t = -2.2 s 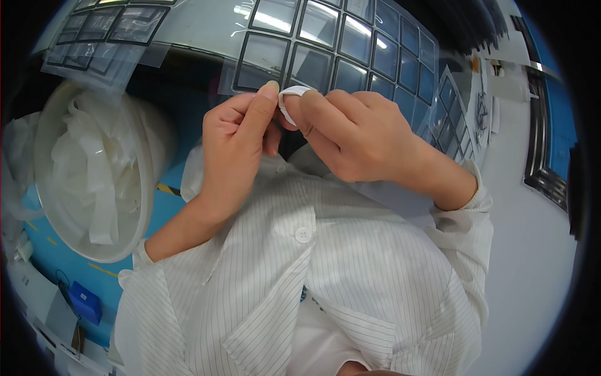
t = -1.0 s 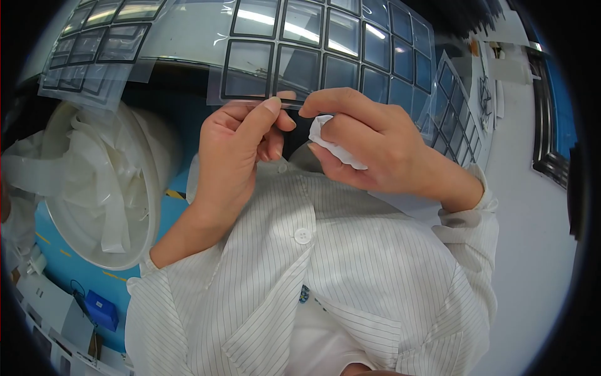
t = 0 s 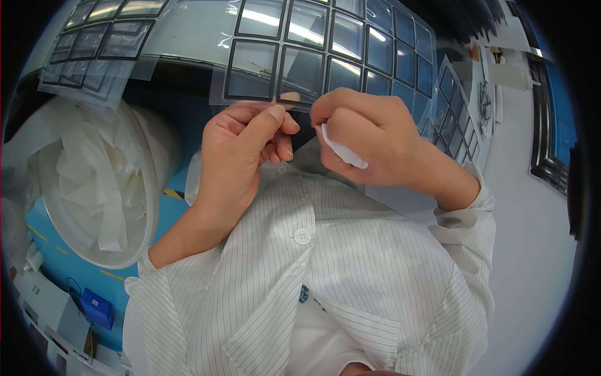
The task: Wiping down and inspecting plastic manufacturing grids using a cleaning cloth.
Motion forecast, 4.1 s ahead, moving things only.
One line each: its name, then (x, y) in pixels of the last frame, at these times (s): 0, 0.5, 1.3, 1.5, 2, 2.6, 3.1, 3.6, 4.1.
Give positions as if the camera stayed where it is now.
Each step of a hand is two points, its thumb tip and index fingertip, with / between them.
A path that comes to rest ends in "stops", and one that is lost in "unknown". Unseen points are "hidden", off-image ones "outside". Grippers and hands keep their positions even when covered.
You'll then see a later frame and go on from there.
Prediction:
white cleaning cloth: (342, 151) (329, 145) (309, 135) (311, 137) (310, 136) (315, 137) (319, 136) (373, 156) (413, 174)
left hand: (275, 106)/(290, 119) (261, 98)/(289, 119) (262, 99)/(286, 123) (262, 100)/(286, 123) (263, 101)/(286, 125) (262, 102)/(286, 125) (267, 104)/(288, 114) (268, 105)/(283, 118) (242, 100)/(270, 105)
right hand: (317, 136)/(323, 128) (317, 122)/(288, 97) (310, 123)/(289, 102) (311, 121)/(291, 101) (311, 122)/(290, 100) (310, 124)/(290, 100) (305, 127)/(297, 113) (322, 172)/(324, 165) (355, 216)/(362, 209)

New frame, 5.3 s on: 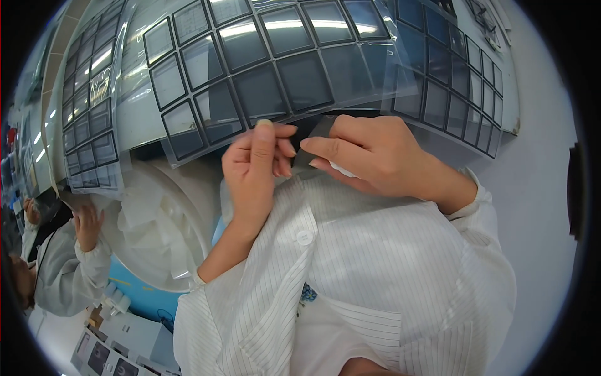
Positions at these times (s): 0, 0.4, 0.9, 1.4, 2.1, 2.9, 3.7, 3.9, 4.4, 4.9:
clear plastic sheet with black grid frames: (265, 36) (263, 37) (263, 37) (269, 39) (268, 35) (260, 32) (243, 42) (242, 49) (260, 39) (268, 38)
white cleaning cloth: (342, 169) (328, 169) (322, 173) (296, 156) (300, 131) (313, 105) (299, 131) (299, 142) (309, 178) (303, 137)
left hand: (263, 124)/(293, 132) (246, 131)/(270, 127) (247, 132)/(265, 129) (256, 135)/(272, 132) (261, 125)/(279, 135) (243, 108)/(260, 114) (228, 120)/(243, 129) (226, 132)/(241, 141) (241, 129)/(263, 134) (255, 136)/(274, 129)
right hand: (325, 156)/(310, 140) (306, 157)/(296, 145) (297, 162)/(287, 154) (286, 137)/(262, 122) (279, 121)/(274, 114) (273, 111)/(273, 104) (275, 145)/(266, 130) (276, 159)/(267, 145) (285, 168)/(280, 163) (293, 132)/(275, 116)

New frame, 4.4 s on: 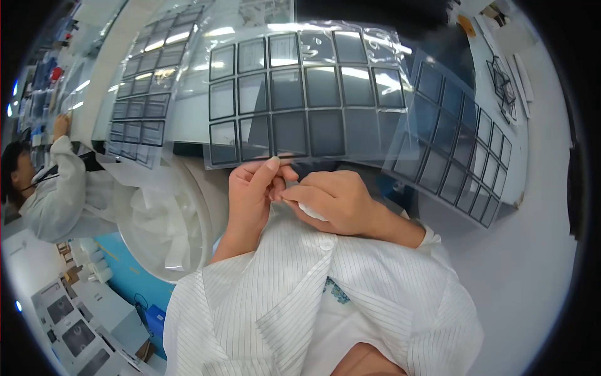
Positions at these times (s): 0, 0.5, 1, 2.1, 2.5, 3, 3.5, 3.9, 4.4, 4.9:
clear plastic sheet with black grid frames: (303, 87) (309, 90) (305, 89) (307, 90) (307, 90) (307, 91) (303, 91) (304, 91) (303, 92) (331, 93)
white cleaning cloth: (313, 211) (315, 178) (281, 159) (293, 205) (293, 209) (290, 161) (294, 184) (276, 159) (297, 172) (334, 187)
left hand: (270, 158)/(287, 167) (280, 167)/(296, 165) (265, 156)/(298, 172) (282, 162)/(302, 164) (281, 162)/(300, 167) (267, 158)/(293, 168) (268, 157)/(299, 169) (267, 157)/(296, 177) (267, 158)/(300, 167) (258, 159)/(288, 167)
right hand: (296, 199)/(293, 193) (309, 172)/(298, 156) (297, 162)/(285, 154) (299, 215)/(300, 205) (298, 218)/(300, 208) (293, 170)/(290, 162) (308, 188)/(296, 176) (289, 164)/(280, 155) (302, 174)/(300, 166) (328, 190)/(331, 182)

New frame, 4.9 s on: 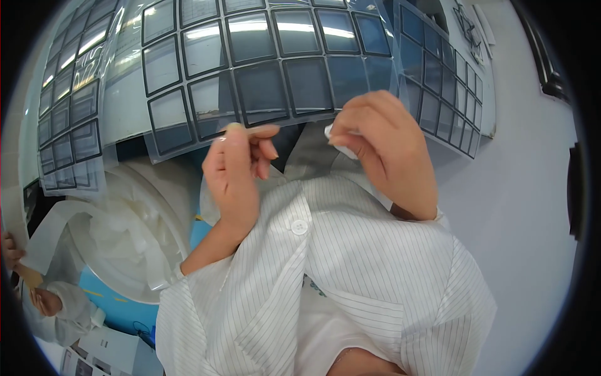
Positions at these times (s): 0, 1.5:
left hand: (232, 129)/(271, 130) (268, 115)/(303, 124)
right hand: (331, 147)/(336, 136) (308, 132)/(302, 115)

